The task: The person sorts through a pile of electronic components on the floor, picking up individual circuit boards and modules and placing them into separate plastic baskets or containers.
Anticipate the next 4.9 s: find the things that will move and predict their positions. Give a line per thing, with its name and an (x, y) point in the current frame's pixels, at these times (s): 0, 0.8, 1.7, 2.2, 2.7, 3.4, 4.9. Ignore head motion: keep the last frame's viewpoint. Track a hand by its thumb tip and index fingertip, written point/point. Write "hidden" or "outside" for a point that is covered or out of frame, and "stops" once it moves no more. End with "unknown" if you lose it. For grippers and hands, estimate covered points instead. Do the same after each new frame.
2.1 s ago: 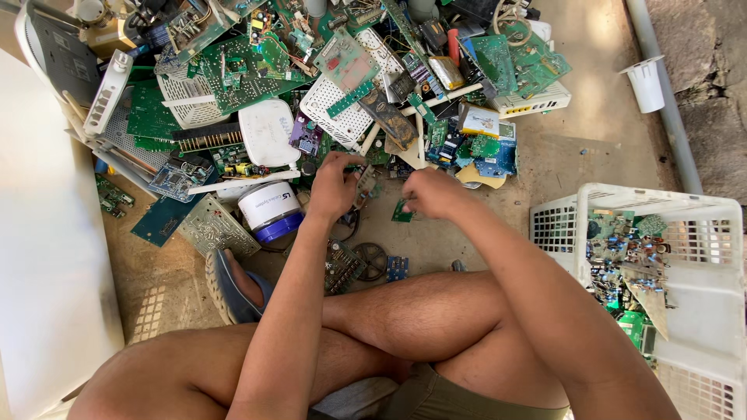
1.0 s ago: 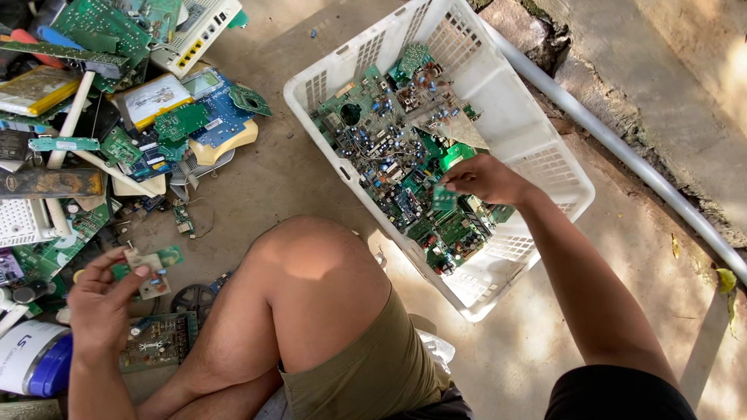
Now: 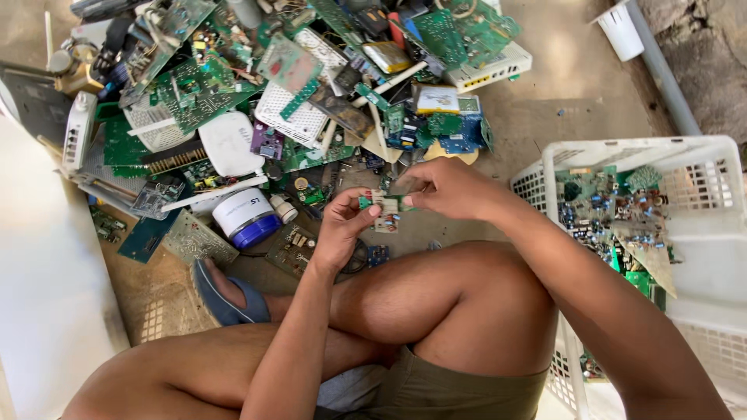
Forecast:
narrow green circuit board with tan patch: (383, 202) (542, 167) (640, 325) hidden hidden hidden hidden
small beige circuit board: (386, 216) (383, 199) (381, 206) (390, 199) (449, 161) (643, 252) (625, 247)
left hand: (377, 209)/(370, 195) (369, 201)/(364, 193) (366, 207)/(362, 201) (370, 200)/(367, 189) (381, 199)/(386, 190) (390, 206)/(394, 202) (378, 182)/(372, 175)
right hand: (404, 199)/(399, 179) (564, 186)/(564, 182) (626, 313)/(622, 310) (435, 198)/(434, 187) (460, 159)/(461, 159) (648, 252)/(653, 245) (405, 176)/(395, 162)

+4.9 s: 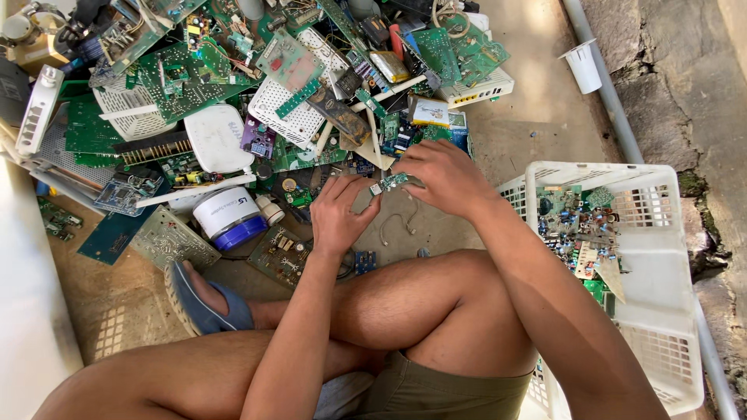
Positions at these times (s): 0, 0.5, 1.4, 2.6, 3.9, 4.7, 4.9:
tiny green module with metal connector: (390, 183) (530, 167) hidden hidden hidden hidden hidden
thin wire scrap: (394, 224) (394, 224) (394, 224) (432, 201) hidden hidden hidden
large olive circuit board with black terminal strip: (281, 257) (281, 257) (281, 257) (281, 257) (281, 257) (320, 251) (339, 224)
left hand: (379, 190)/(373, 182) (379, 199)/(376, 186) (372, 211)/(366, 207) (431, 196)/(430, 194) (312, 230)/(325, 220) (308, 230)/(314, 230) (322, 207)/(329, 186)
right hand: (405, 186)/(396, 171) (540, 177)/(555, 162) (571, 306)/(584, 302) (455, 206)/(453, 200) (614, 272)/(619, 276) (371, 194)/(363, 184) (370, 219)/(383, 192)

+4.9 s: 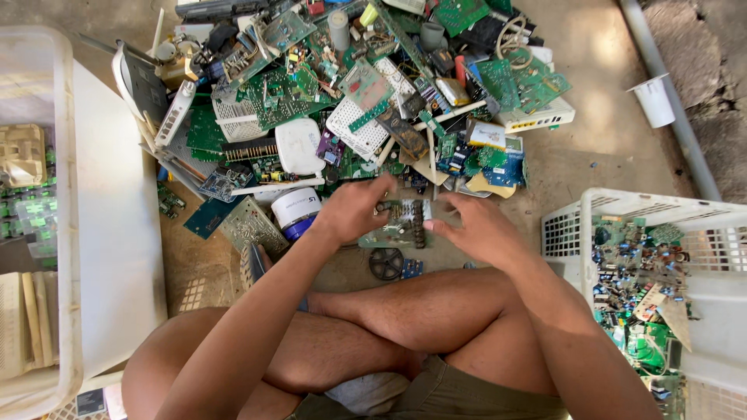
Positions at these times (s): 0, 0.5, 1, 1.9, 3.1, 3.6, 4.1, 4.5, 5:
large olive circuit board with black terminal strip: (397, 224) (374, 214) (356, 210) (586, 134) (661, 244) (645, 246) (641, 243) (634, 238) (634, 238)
white jar with blue lid: (298, 212) (298, 212) (298, 212) (298, 212) (298, 212) (298, 212) (301, 205) (326, 215) (366, 197)
left hand: (382, 210)/(391, 191) (370, 187)/(366, 159) (318, 209)/(330, 199) (287, 178)/(304, 168) (309, 198)/(317, 190) (303, 205)/(293, 192) (301, 234)/(292, 174) (311, 241)/(327, 186) (351, 221)/(338, 168)
right hand: (427, 221)/(440, 200) (427, 213)/(419, 199) (420, 215)/(415, 204) (573, 207)/(589, 194) (713, 241)/(711, 238) (652, 255)/(665, 249) (652, 202)/(650, 203) (405, 188)/(393, 164) (365, 192)/(373, 171)

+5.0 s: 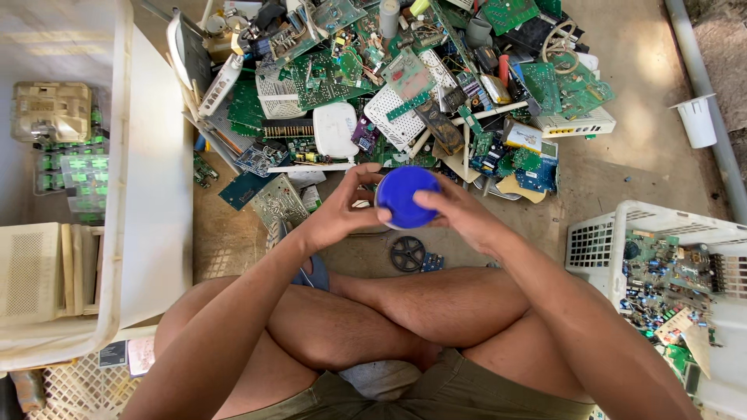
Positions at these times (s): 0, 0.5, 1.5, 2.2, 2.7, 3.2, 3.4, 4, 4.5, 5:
white jar with blue lid: (406, 198) (397, 210) (45, 250) (27, 200) (1, 191) (27, 203) (25, 200) outside stops
cream plastic socket: (355, 201) (355, 201) (355, 201) (355, 201) (355, 201) (355, 201) (355, 201) (346, 209) (345, 167) outside
left hand: (395, 221)/(381, 167) (402, 245)/(393, 170) (71, 272)/(42, 207) (51, 227)/(5, 168) (7, 213)/(1, 156) (32, 230)/(12, 173) (35, 209)/(0, 182) (243, 150)/(249, 123) (336, 183)/(341, 154) outside
right hand: (410, 194)/(414, 173) (413, 196)/(403, 207) (433, 175)/(425, 187) (426, 185)/(420, 195) (421, 192)/(421, 202) (408, 216)/(405, 212) (393, 226)/(397, 213) (348, 220)/(345, 198) (363, 189)/(370, 151) (387, 268)/(417, 243)

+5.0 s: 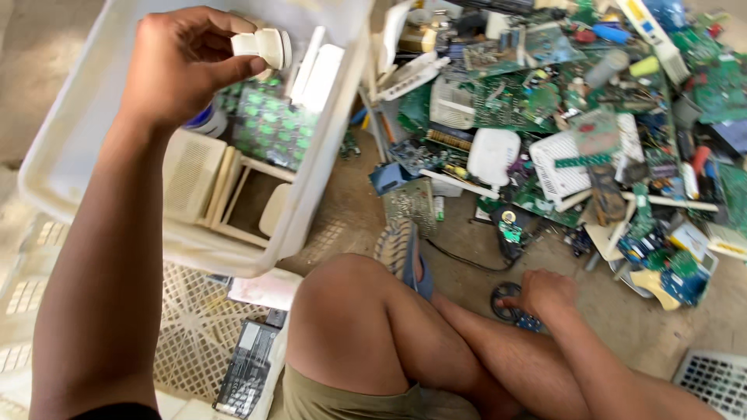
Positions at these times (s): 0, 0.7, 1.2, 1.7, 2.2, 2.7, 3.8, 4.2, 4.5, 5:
cream plastic socket: (263, 48) (253, 175) stops
black spoked plastic wheel: (508, 301) (499, 300) (479, 257) (507, 241) (526, 229) (520, 220) (292, 142) (235, 201) (238, 201) (243, 200)
small blue circuit board: (528, 322) (528, 322) (528, 322) (528, 322) (528, 322) (528, 322) (531, 292) (548, 281) (542, 281) (529, 216)
left hand: (265, 66)/(252, 38) (250, 178)/(259, 167) (255, 186)/(268, 163) (481, 186)/(476, 176) (509, 214)/(518, 211) (500, 211)/(507, 207) (282, 114)/(292, 113) (227, 180)/(249, 174) (233, 185)/(235, 187) (307, 84)/(306, 87)
right hand: (494, 305)/(531, 293) (499, 296)/(505, 284) (504, 260)/(495, 248) (534, 250)/(523, 237) (543, 237)/(534, 228) (538, 255)/(534, 253) (537, 294)/(545, 293) (558, 283)/(557, 274) (552, 284)/(550, 278) (532, 228)/(537, 229)

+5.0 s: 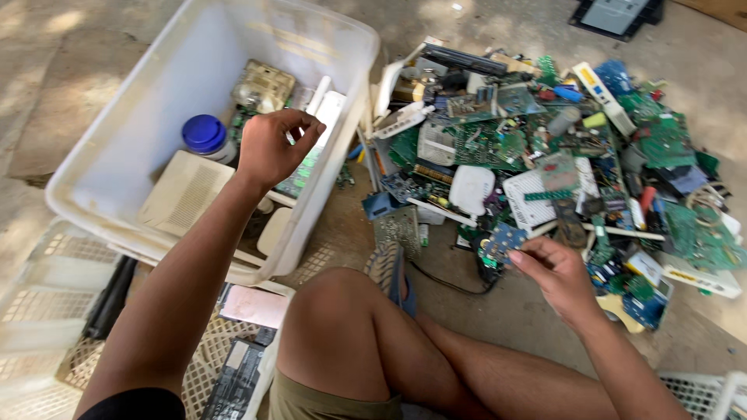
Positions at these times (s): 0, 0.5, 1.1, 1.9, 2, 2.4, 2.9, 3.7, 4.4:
small blue circuit board: (505, 243) (557, 271) (533, 265) outside outside hidden hidden hidden hidden
white router with antennas: (472, 189) (472, 189) (472, 189) (472, 189) (472, 189) (472, 189) (472, 189) (470, 187) (509, 209)
left hand: (319, 125)/(318, 127) (552, 258)/(553, 250) (532, 254)/(543, 247) (464, 252)/(465, 238) (460, 253)/(462, 239) (468, 260)/(472, 248) (457, 227)/(458, 217) (430, 135)/(425, 135) (436, 158)/(433, 161)
right hand: (508, 253)/(513, 255) (579, 273)/(581, 270) (537, 269)/(540, 248) outside outside outside (737, 391)/(744, 384) (460, 218)/(465, 185) (552, 195)/(546, 205)

